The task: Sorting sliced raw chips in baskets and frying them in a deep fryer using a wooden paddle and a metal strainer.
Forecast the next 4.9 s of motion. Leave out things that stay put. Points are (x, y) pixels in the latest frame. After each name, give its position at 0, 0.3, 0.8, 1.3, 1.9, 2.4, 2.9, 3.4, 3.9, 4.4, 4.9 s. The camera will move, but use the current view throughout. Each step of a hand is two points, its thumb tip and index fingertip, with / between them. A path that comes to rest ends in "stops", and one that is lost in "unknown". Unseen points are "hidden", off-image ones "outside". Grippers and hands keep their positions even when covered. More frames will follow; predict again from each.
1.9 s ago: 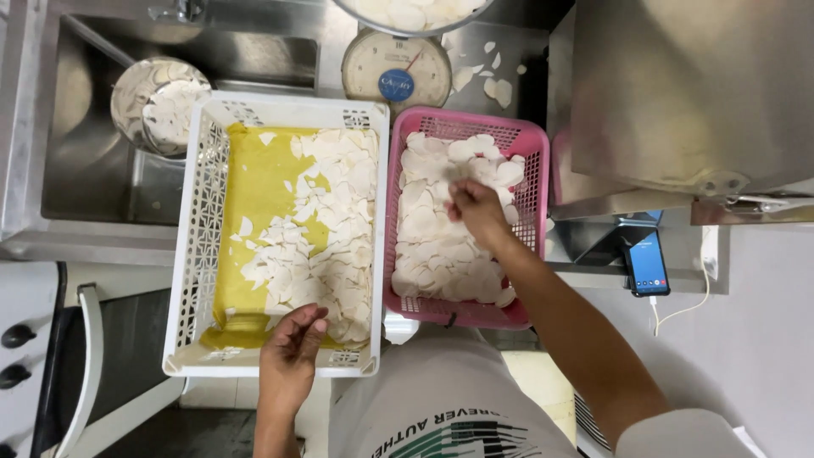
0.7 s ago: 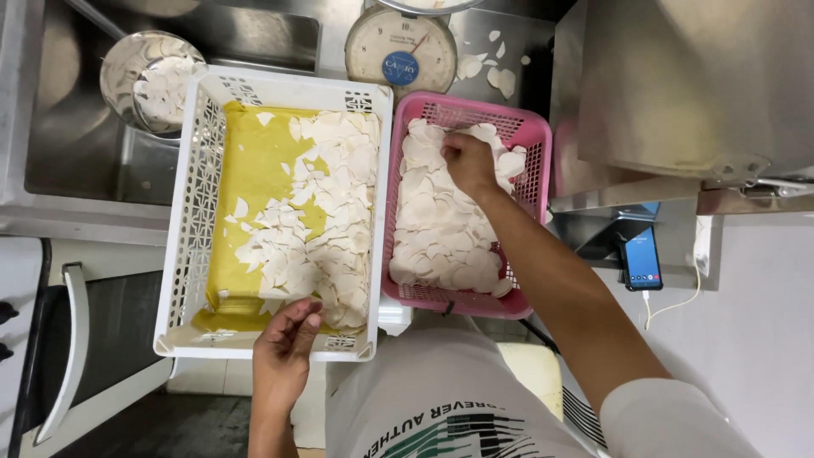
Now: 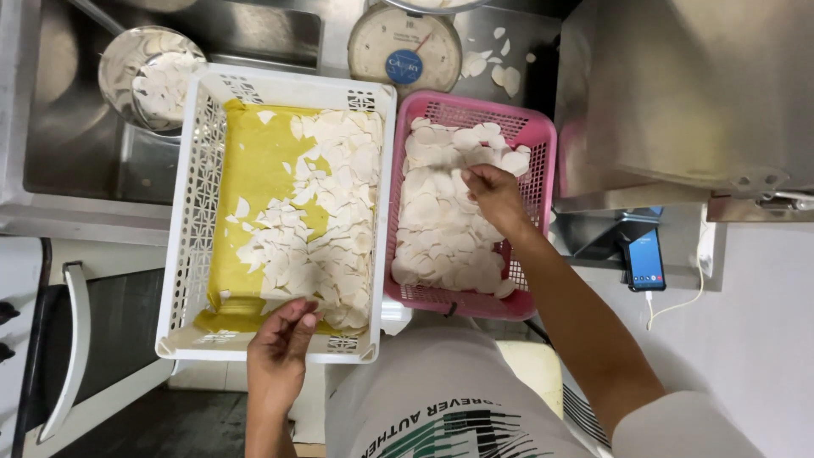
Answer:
handful of raw chip slices: hidden hidden hidden hidden hidden hidden hidden (453, 240) (468, 224) (493, 229) (491, 223)
left hand: (311, 319)/(307, 303) (340, 304)/(336, 285) (333, 312)/(328, 294) (348, 302)/(343, 283) (361, 295)/(359, 274) (341, 305)/(337, 287) (392, 292)/(387, 275) (422, 294)/(419, 277) (421, 288)/(417, 271) (426, 256)/(427, 259) (432, 236)/(430, 228)
right hand: (463, 174)/(463, 178) (483, 204)/(482, 204) (487, 203)/(490, 194) (445, 218)/(451, 218) (491, 189)/(488, 183) (493, 223)/(498, 215) (459, 246)/(481, 234) (449, 227)/(476, 233) (481, 211)/(480, 212) (505, 218)/(496, 219) (501, 218)/(504, 214)

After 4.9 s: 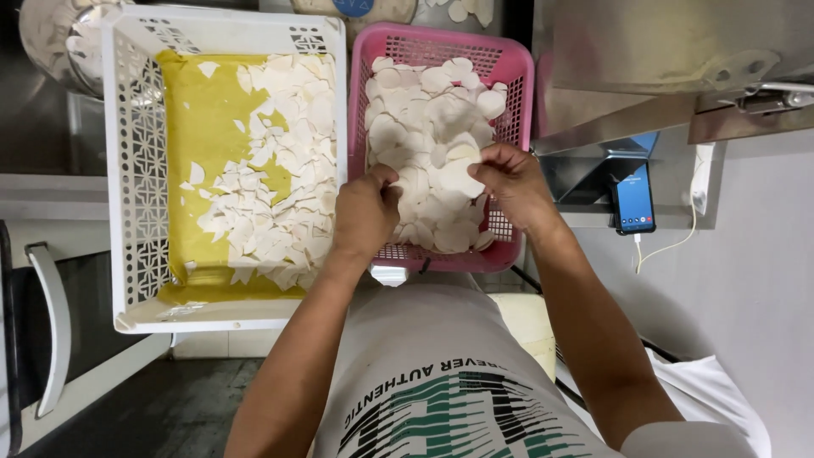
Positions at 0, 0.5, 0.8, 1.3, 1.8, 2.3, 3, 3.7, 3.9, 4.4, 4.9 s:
handful of raw chip slices: (460, 172) (457, 159) (454, 169) (447, 181) (418, 185) hidden hidden hidden hidden hidden hidden
handful of raw chip slices: hidden hidden hidden hidden hidden hidden hidden (398, 220) (417, 189) (441, 185) (433, 168)
left hand: (396, 190)/(395, 182) (376, 189)/(380, 176) (389, 188)/(392, 175) (393, 190)/(396, 177) (397, 191)/(398, 182) (339, 198)/(340, 187) (335, 215)/(334, 205) (351, 220)/(351, 207) (397, 212)/(385, 179) (426, 178)/(428, 176) (422, 173)/(424, 179)
right hand: (470, 165)/(473, 161) (469, 155)/(473, 151) (467, 166)/(468, 152) (460, 174)/(461, 166) (423, 195)/(424, 165) (380, 227)/(360, 216) (391, 235)/(362, 210) (412, 223)/(399, 212) (428, 192)/(429, 180) (450, 174)/(450, 154) (436, 185)/(442, 160)

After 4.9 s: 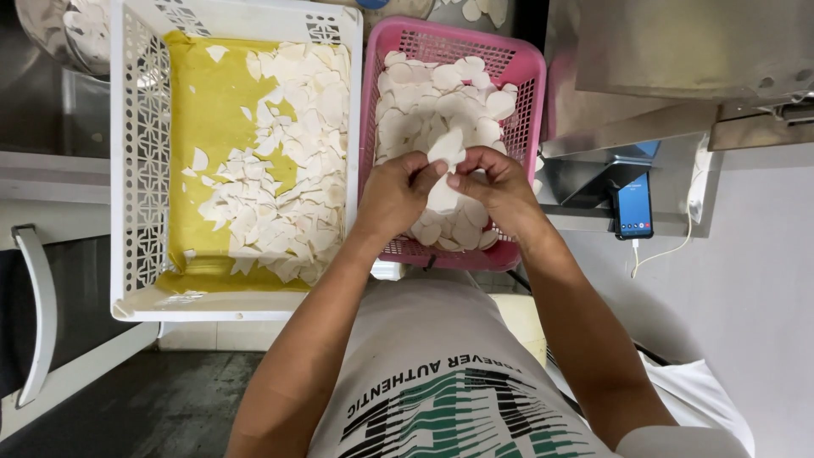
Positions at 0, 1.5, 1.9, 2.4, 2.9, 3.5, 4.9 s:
left hand: (434, 170)/(436, 176) (345, 203)/(350, 194) (283, 228)/(287, 217) (307, 246)/(308, 234) (300, 254)/(299, 242) (312, 271)/(309, 259) (132, 259)/(104, 230)
right hand: (448, 182)/(454, 158) (414, 213)/(409, 201) (414, 213)/(415, 203) (463, 158)/(469, 152) (627, 231)/(651, 225) (616, 244)/(666, 222) (255, 244)/(265, 192)

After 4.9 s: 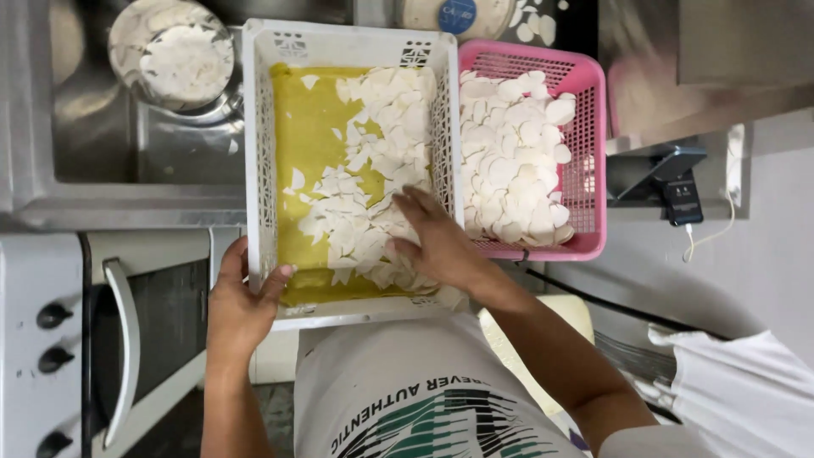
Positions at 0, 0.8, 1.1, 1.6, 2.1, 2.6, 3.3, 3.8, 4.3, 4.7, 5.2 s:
round raw chip slice: hidden (539, 164) (557, 161) hidden hidden hidden hidden hidden hidden hidden hidden
left hand: (289, 261)/(251, 239) (240, 278)/(226, 261) (251, 298)/(237, 286) (271, 303)/(256, 292) (294, 308)/(278, 297) (321, 303)/(306, 289) (329, 305)/(315, 295) (313, 367)/(301, 356) outside/(260, 446) outside outside
right hand: (394, 240)/(396, 193) (532, 166)/(541, 170) (563, 157)/(569, 155) (582, 59)/(583, 64) (546, 160)/(543, 159) (520, 217)/(524, 176) (538, 183)/(536, 163) (489, 232)/(483, 226) (539, 184)/(535, 192) (537, 211)/(540, 219) (514, 173)/(523, 158)

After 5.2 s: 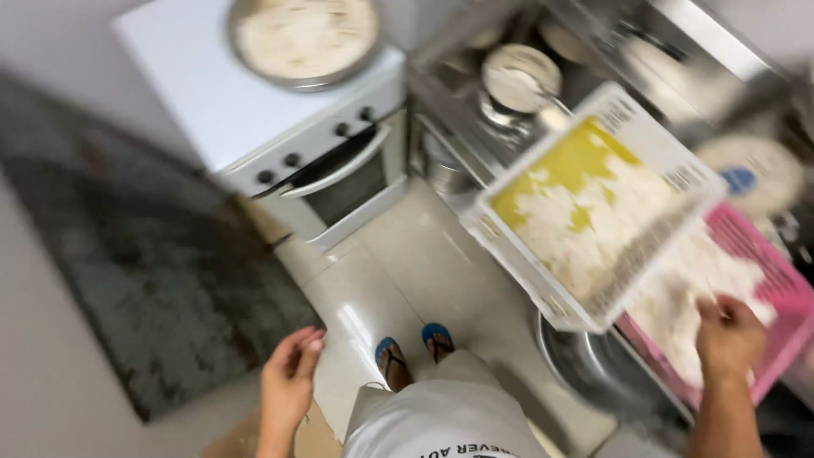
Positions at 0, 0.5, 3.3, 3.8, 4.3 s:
shallow steel bowl: hidden hidden outside (638, 245) (404, 367)
batch of raw chip slices: hidden hidden outside (626, 228) (419, 324)
left hand: (315, 343)/(314, 332) (374, 435)/(371, 431) unknown
right hand: (701, 297)/(715, 295) (631, 215)/(642, 198) outside unknown

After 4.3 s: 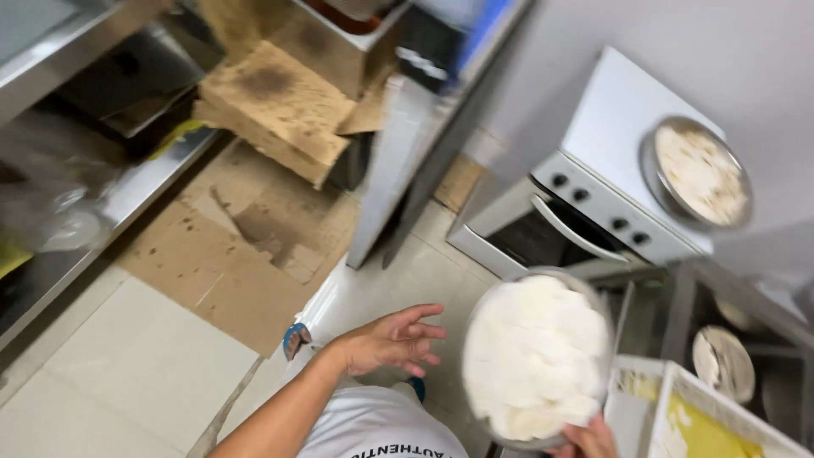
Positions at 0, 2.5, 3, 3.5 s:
shallow steel bowl: (539, 359) outside outside outside
batch of raw chip slices: (535, 358) outside outside outside
right hand: (563, 427)/(564, 394) outside outside (301, 35)/(305, 46)

